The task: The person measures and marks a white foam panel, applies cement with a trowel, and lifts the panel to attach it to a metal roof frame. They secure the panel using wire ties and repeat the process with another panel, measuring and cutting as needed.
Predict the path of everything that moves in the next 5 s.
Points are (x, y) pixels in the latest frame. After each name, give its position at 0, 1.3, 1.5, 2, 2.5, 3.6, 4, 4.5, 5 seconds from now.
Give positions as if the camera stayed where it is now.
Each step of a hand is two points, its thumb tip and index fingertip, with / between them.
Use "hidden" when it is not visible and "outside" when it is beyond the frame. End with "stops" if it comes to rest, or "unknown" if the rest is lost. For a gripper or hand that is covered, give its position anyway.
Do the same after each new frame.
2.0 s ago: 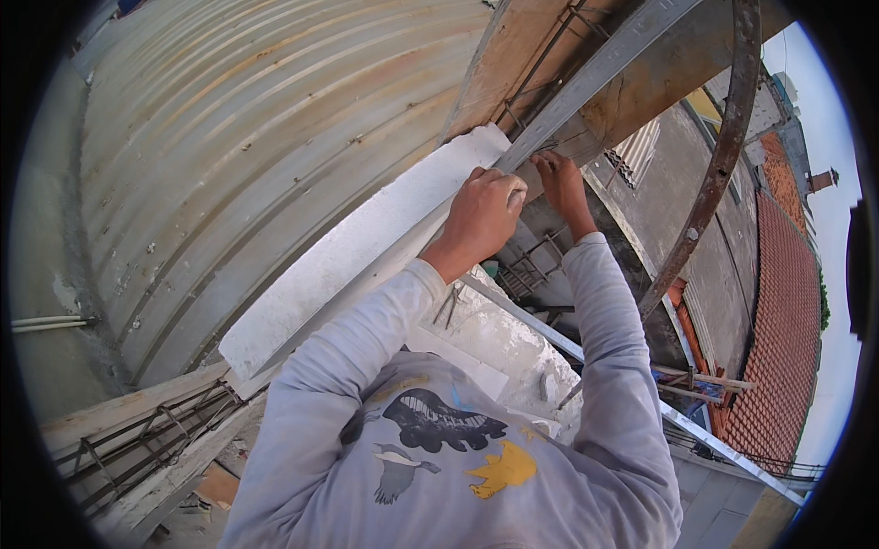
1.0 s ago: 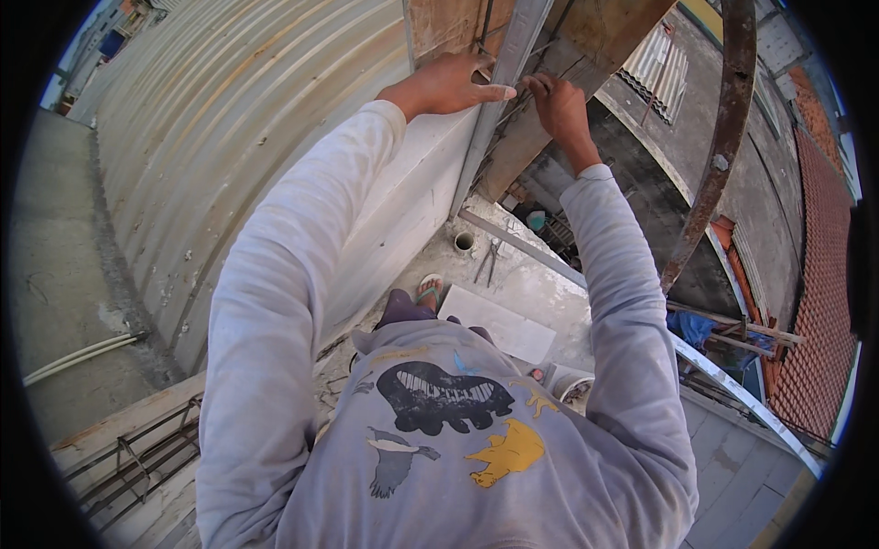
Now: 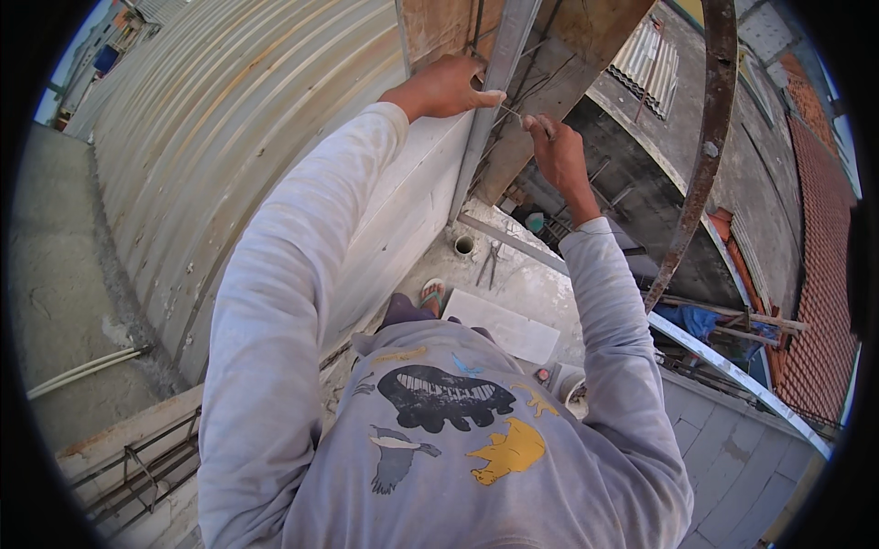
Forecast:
thin white string line: (511, 111) (453, 83) (471, 78) (491, 30) (474, 24) (491, 63) (500, 62) hidden hidden
left hand: (505, 101)/(479, 69) (430, 37)/(451, 43) (456, 20)/(471, 25) (480, 18)/(494, 27) (472, 18)/(486, 28) (476, 49)/(482, 43) (487, 47)/(496, 41) outside/(517, 10) (498, 1)/(497, 2)
right hand: (528, 121)/(532, 129) (464, 90)/(447, 90) (480, 95)/(465, 107) (503, 36)/(490, 35) (492, 32)/(485, 35) (514, 69)/(517, 55) (507, 70)/(509, 55) (503, 57)/(509, 50) (508, 55)/(511, 42)

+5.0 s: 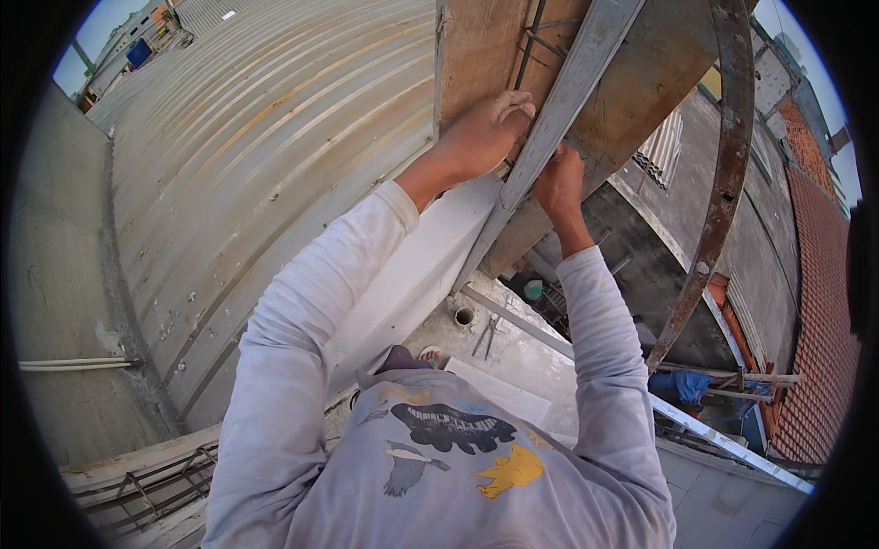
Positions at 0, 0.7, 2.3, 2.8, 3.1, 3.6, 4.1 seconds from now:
left hand: (528, 110)/(524, 104) (306, 422)/(293, 411) (332, 398)/(307, 379) (329, 395)/(309, 375) (328, 397)/(311, 379) (323, 432)/(301, 404) (286, 389)/(303, 362)
right hand: (528, 154)/(532, 140) (575, 178)/(579, 163) (444, 442)/(446, 440) (449, 431)/(449, 429) (446, 286)/(454, 273) (443, 264)/(452, 253) (475, 249)/(500, 221)

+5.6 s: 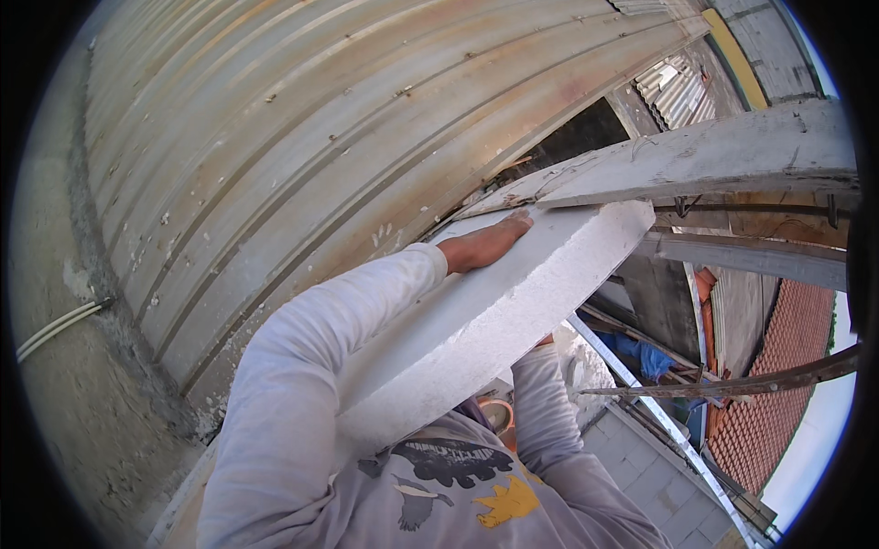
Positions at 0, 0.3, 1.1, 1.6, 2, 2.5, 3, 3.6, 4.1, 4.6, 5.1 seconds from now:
left hand: (529, 220)/(524, 213) (525, 220)/(521, 218) (480, 215)/(478, 224) (498, 219)/(496, 226) (482, 241)/(484, 245) (450, 297)/(463, 291) (413, 325)/(420, 322) (353, 313)/(339, 285) (449, 489)/(448, 485) (353, 376)/(310, 351) (355, 386)/(314, 365)
right hand: (558, 278)/(538, 259) (556, 279)/(534, 259) (545, 250)/(536, 236) (538, 261)/(538, 247) (598, 289)/(606, 267) (544, 274)/(559, 311) (535, 300)/(536, 328) (512, 358)/(509, 359) (515, 388)/(508, 388) (483, 447)/(479, 444) (489, 454)/(484, 452)

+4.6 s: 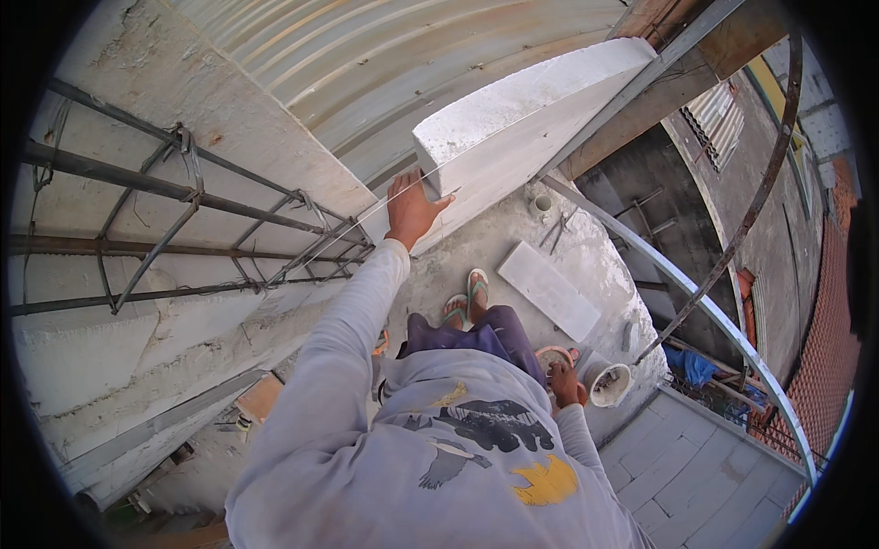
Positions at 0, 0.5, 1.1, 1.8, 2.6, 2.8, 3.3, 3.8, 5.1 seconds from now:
red and black tape measure: (577, 355) (577, 355) (577, 355) (573, 353) (527, 314) (509, 301) (496, 280) (568, 209) (542, 257)
left hand: (452, 199)/(418, 168) (453, 205)/(421, 171) (418, 338)/(408, 330) (454, 335)/(462, 298) (527, 307)/(522, 297) (498, 291)/(494, 285) (476, 282)/(476, 275) (399, 271)/(400, 267) (381, 230)/(378, 227)
right hand: (556, 363)/(550, 364) (567, 357)/(560, 360) (512, 393)/(507, 396) (572, 355)/(574, 353) (533, 306)/(523, 302) (510, 304)/(501, 287) (496, 288)/(480, 262) (570, 205)/(550, 186) (528, 236)/(533, 254)

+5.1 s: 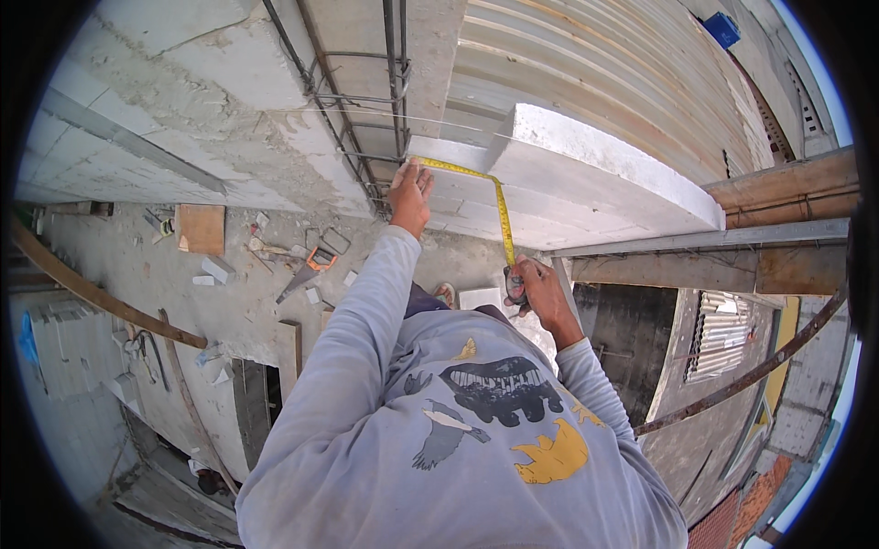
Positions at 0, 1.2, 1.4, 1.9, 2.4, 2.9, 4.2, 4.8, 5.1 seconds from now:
red and black tape measure: (515, 285) (507, 289) (504, 292) (499, 289) (529, 331) (413, 296) (410, 308) (465, 335) (439, 314)
left hand: (414, 162)/(413, 159) (415, 162)/(415, 159) (415, 162)/(415, 159) (412, 159)/(413, 157) (414, 222)/(423, 221) (409, 257)/(422, 255) (383, 271)/(377, 276) (437, 292)/(430, 294) (424, 274)/(417, 274)
right hand: (522, 255)/(511, 276) (514, 260)/(504, 279) (513, 262)/(502, 281) (510, 260)/(501, 279) (532, 323)/(529, 314) (449, 283)/(448, 272) (410, 335)/(407, 335) (428, 396)/(424, 395) (410, 388)/(406, 387)

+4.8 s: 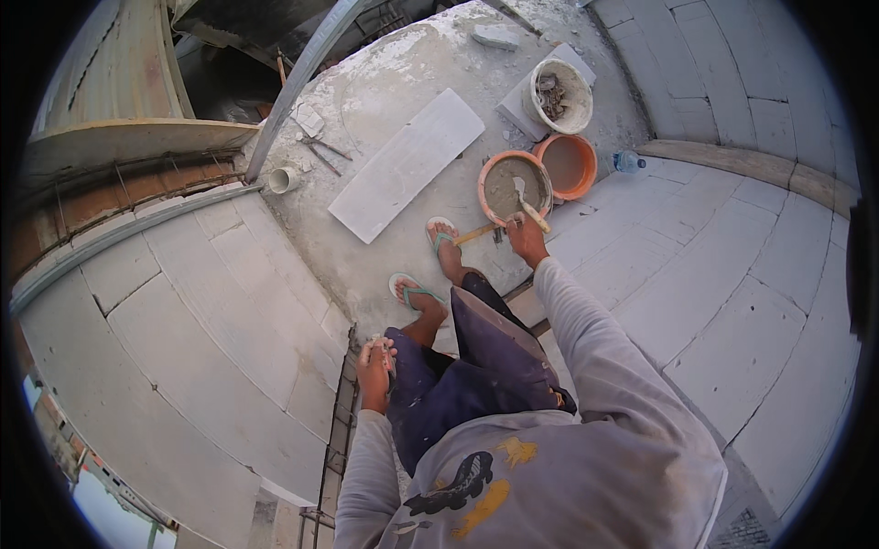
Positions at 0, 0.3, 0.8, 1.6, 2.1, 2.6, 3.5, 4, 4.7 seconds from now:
red and black tape measure: (386, 357) (378, 373) (385, 363) (403, 334) (380, 341) (347, 339) (521, 125) (492, 105) (590, 120)
orange bucket of mortar with trowel: (515, 189) (515, 189) (505, 192) (506, 157) (393, 80) (388, 87) stops
white bucket of nails: (559, 96) (559, 96) (559, 96) (559, 96) (559, 96) (558, 96) (555, 96) (532, 77) (623, 111)
left hand: (376, 342)/(386, 342) (372, 356)/(379, 357) (380, 347)/(386, 352) (397, 317)/(404, 322) (366, 321)/(377, 324) (336, 317)/(345, 322) (535, 105)/(526, 115) (506, 89)/(512, 96) (604, 108)/(601, 111)
right hand: (505, 221)/(507, 221) (508, 237)/(509, 239) (533, 212)/(543, 213) (492, 143)/(485, 151) (383, 78)/(387, 82) (369, 81)/(385, 76) (464, 216)/(466, 227) (470, 224)/(476, 225) (479, 268)/(484, 262)

